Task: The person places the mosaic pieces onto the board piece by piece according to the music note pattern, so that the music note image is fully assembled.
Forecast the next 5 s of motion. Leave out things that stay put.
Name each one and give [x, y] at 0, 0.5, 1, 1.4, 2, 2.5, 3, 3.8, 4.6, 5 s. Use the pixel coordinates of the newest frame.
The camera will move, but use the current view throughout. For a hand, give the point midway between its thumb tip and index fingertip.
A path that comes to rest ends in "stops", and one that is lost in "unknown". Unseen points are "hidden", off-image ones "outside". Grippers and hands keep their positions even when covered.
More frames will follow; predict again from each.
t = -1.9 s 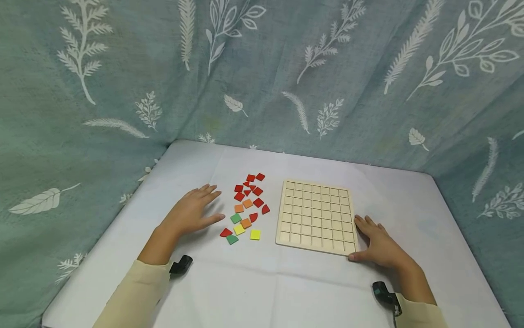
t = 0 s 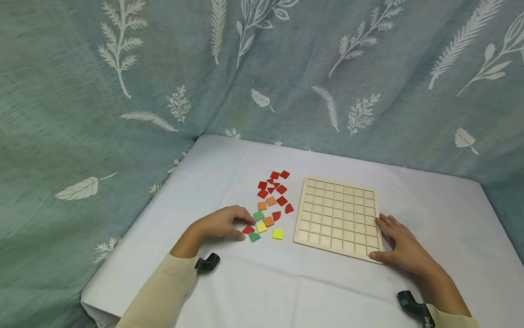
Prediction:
red quarter-circle mosaic piece: [248, 230] [247, 216] [247, 216] [246, 214] [275, 211] [298, 208] [305, 204] [310, 208] [315, 217] [318, 217]
left hand: [241, 231] [241, 214] [238, 212] [239, 209] [268, 205] [292, 201] [297, 202] [301, 205] [309, 213] [310, 214]

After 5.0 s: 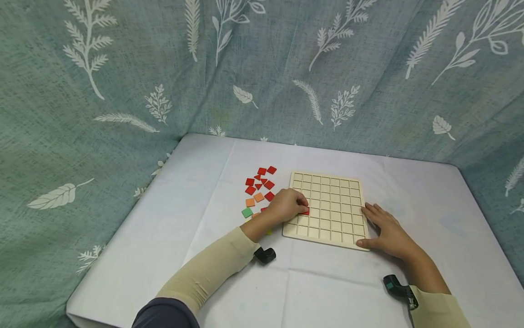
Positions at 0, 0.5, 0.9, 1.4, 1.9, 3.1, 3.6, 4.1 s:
left hand: [298, 208] [296, 205] [284, 200] [263, 203] [253, 210] [251, 218] [250, 216] [259, 214]

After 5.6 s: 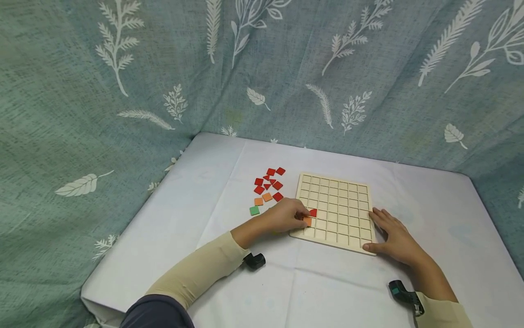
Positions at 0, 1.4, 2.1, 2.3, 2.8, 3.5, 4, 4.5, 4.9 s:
left hand: [299, 221] [301, 221] [302, 217] [302, 216] [301, 215] [296, 209] [265, 206] [242, 219] [242, 232]

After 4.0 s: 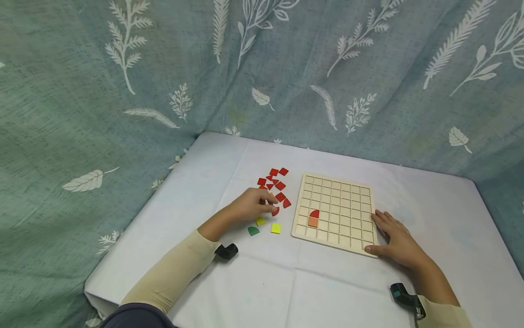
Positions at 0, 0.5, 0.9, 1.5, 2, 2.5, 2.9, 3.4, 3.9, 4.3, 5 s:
green quarter-circle mosaic piece: [253, 231] [253, 231] [253, 231] [260, 232] [260, 229] [260, 231] [260, 230] [272, 229] [302, 226] [310, 226] [312, 228]
left hand: [267, 206] [245, 218] [244, 231] [250, 230] [253, 233] [251, 234] [252, 233] [266, 232] [292, 229] [300, 230] [300, 228]

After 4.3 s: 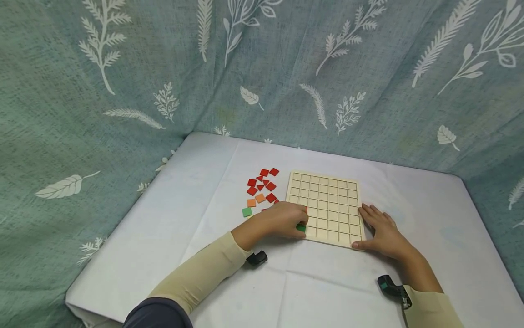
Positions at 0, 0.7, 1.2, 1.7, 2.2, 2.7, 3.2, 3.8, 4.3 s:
left hand: [291, 232] [291, 230] [289, 230] [272, 219] [245, 205] [239, 200] [240, 200] [243, 203] [243, 205]

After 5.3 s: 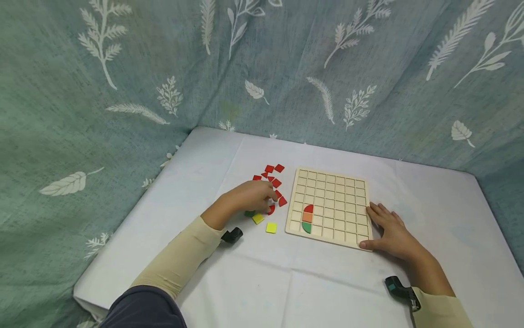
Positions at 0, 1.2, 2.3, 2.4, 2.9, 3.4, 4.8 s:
red quarter-circle mosaic piece: [282, 201] [285, 203] [317, 208] stops
left hand: [264, 207] [277, 204] [306, 210] stops

